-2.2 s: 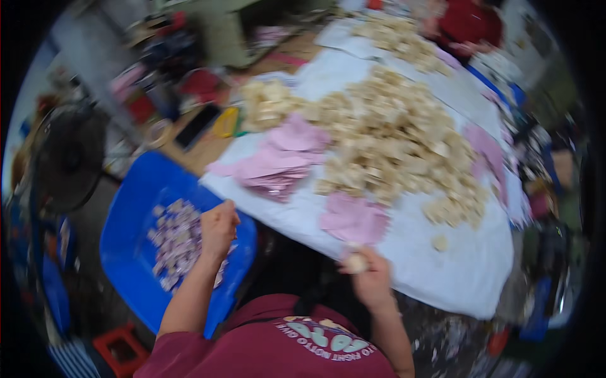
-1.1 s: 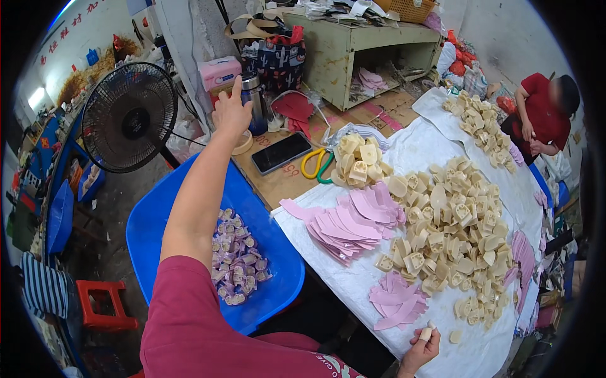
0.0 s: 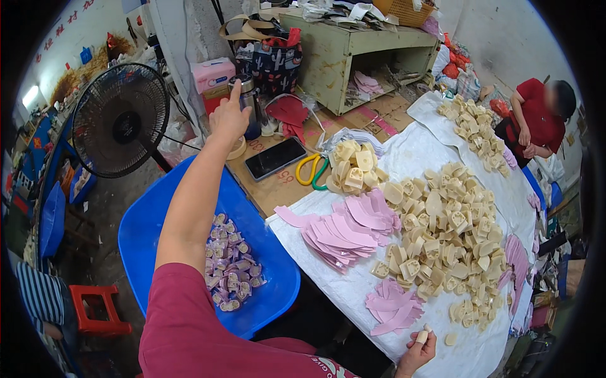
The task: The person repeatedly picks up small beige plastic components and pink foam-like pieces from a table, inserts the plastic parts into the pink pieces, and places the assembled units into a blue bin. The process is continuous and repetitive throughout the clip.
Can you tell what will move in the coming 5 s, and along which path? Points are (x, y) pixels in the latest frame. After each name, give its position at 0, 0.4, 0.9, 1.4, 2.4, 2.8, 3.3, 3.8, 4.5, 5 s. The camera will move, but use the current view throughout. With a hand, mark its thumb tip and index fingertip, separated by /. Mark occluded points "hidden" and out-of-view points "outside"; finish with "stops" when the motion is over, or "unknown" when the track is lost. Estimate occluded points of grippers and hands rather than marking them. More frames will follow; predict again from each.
left hand: (248, 111)/(237, 82) (248, 111)/(236, 82) (248, 115)/(237, 81) (249, 118)/(238, 83) (290, 163)/(289, 137) (377, 321)/(390, 317) (373, 316)/(384, 313) (401, 353)/(421, 315) (401, 324)/(404, 301) (391, 317)/(402, 307)
right hand: (423, 334)/(425, 327) (424, 332)/(422, 329) (424, 331)/(423, 327) (424, 332)/(424, 326) (414, 333)/(422, 325) (382, 335)/(387, 328) (396, 329)/(399, 324) (420, 337)/(429, 332) (397, 338)/(402, 321) (446, 341)/(450, 331)

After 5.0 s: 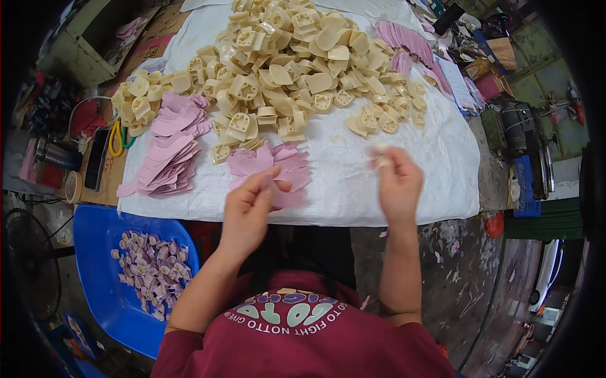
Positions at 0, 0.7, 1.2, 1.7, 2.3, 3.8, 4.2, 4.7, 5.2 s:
beige plastic heel block: (379, 154) (310, 174) (287, 214) (293, 207) (294, 199) (277, 203) (299, 220) (293, 204) (295, 206)
pink curved strip: (282, 194) (270, 193) (267, 191) (266, 192) (285, 193) (287, 197) (315, 209) (302, 209) (300, 216)
left hand: (272, 189)/(278, 169) (263, 183)/(284, 175) (250, 191)/(279, 171) (261, 190)/(287, 169) (281, 205)/(287, 194) (270, 216)/(268, 205) (285, 235)/(288, 227) (286, 216)/(284, 210) (291, 212)/(282, 204)
right hand: (378, 164)/(373, 151) (313, 189)/(311, 164) (295, 220)/(300, 209) (300, 215)/(309, 203) (304, 211)/(304, 200) (288, 228)/(298, 185) (327, 218)/(313, 203) (305, 220)/(299, 197) (314, 212)/(300, 192)

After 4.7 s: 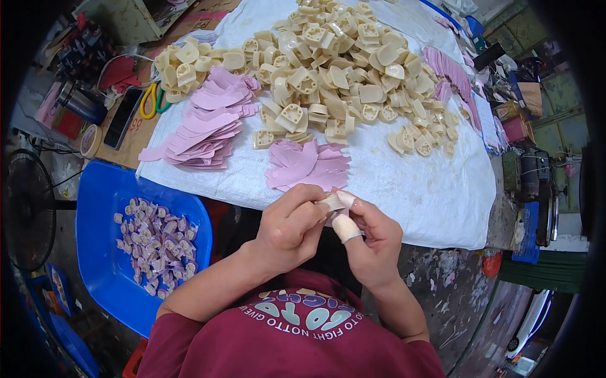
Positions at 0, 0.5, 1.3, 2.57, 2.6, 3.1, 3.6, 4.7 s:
beige plastic heel block: (330, 203) (333, 206) (336, 189) (315, 189) (315, 190) (321, 190) (320, 205) (330, 206)
pink curved strip: (342, 210) (339, 216) (333, 179) (304, 182) (304, 183) (310, 184) (319, 216) (330, 192)
left hand: (323, 214)/(327, 208) (331, 211)/(326, 201) (324, 196)/(324, 171) (302, 177)/(310, 146) (303, 184)/(314, 148) (311, 187)/(309, 145) (319, 222)/(331, 155) (329, 217)/(321, 192)
right hand: (341, 221)/(340, 198) (352, 215)/(343, 193) (350, 201)/(355, 193) (310, 207)/(311, 169) (312, 207)/(313, 169) (319, 210)/(321, 169) (361, 180)/(342, 167) (355, 186)/(342, 181)

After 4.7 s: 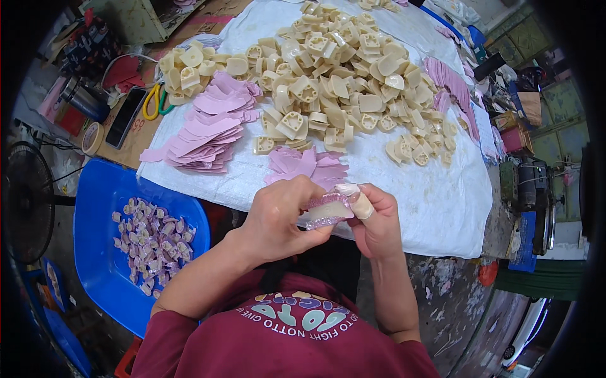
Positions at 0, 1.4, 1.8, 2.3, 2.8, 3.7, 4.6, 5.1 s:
pink curved strip: hidden hidden hidden hidden hidden (287, 175) (293, 199) (318, 199)
left hand: (326, 223)/(318, 198) (310, 204)/(328, 201) (157, 214)/(162, 223) (238, 219)/(236, 206) (307, 231)/(310, 216) (271, 174)/(289, 159) (282, 195)/(311, 188) (314, 214)/(317, 199)
right hand: (352, 193)/(340, 188) (311, 219)/(299, 237) (305, 216)/(304, 207) (306, 183)/(292, 171) (312, 168)/(309, 161) (342, 195)/(352, 179) (330, 188)/(340, 168) (329, 208)/(338, 188)

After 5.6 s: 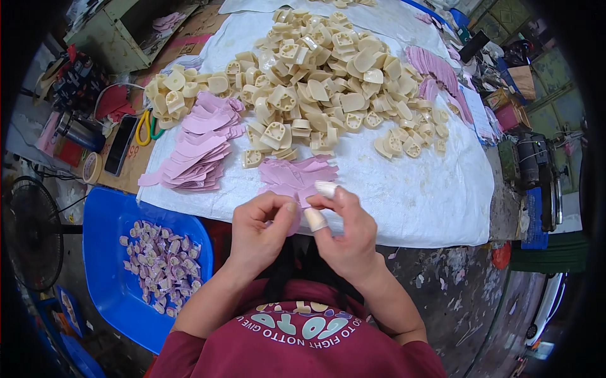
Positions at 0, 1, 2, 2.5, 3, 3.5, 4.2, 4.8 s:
beige plastic heel block: (382, 148) (382, 148) (382, 148) (382, 148) (382, 148) (382, 148) (399, 171) (312, 226)
pink curved strip: (294, 219) hidden (306, 245) (304, 248) (326, 239) (315, 207) (292, 182) (295, 191)
left hand: (293, 208)/(298, 209) (304, 220)/(308, 214) (309, 216)/(309, 225) (309, 213)/(307, 219) (282, 183)/(288, 197) (293, 201)/(320, 190) (273, 172)/(294, 162) (271, 183)/(293, 176)
right hand: (315, 211)/(325, 187) (318, 213)/(330, 184) (318, 220)/(323, 192) (314, 227)/(316, 221) (350, 214)/(344, 218) (361, 202)/(348, 203) (388, 183)/(396, 170) (319, 229)/(321, 212)

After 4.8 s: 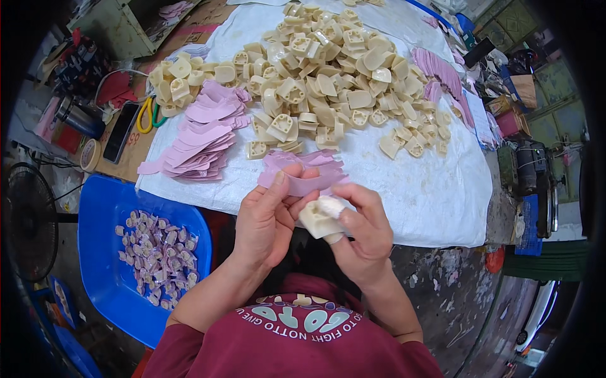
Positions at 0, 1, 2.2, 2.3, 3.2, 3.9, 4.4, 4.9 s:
beige plastic heel block: (318, 219) (323, 204) (326, 214) (329, 211) (328, 220) (322, 204) (323, 207) (318, 204)
pink curved strip: (301, 183) (310, 196) (313, 234) (315, 226) (342, 211) (337, 211) (324, 221) (321, 218)
left hand: (278, 174)/(299, 168) (301, 196)/(314, 187) (312, 215)/(319, 208) (317, 208)/(321, 206) (312, 230)/(318, 223) (316, 212)/(321, 208) (322, 208)/(319, 207) (318, 207)/(313, 201)
right hand: (324, 223)/(329, 205) (335, 221)/(340, 210) (322, 223)/(330, 217) (321, 220)/(330, 213) (356, 218)/(344, 207) (346, 215)/(337, 199) (334, 211)/(337, 205) (336, 206)/(330, 201)

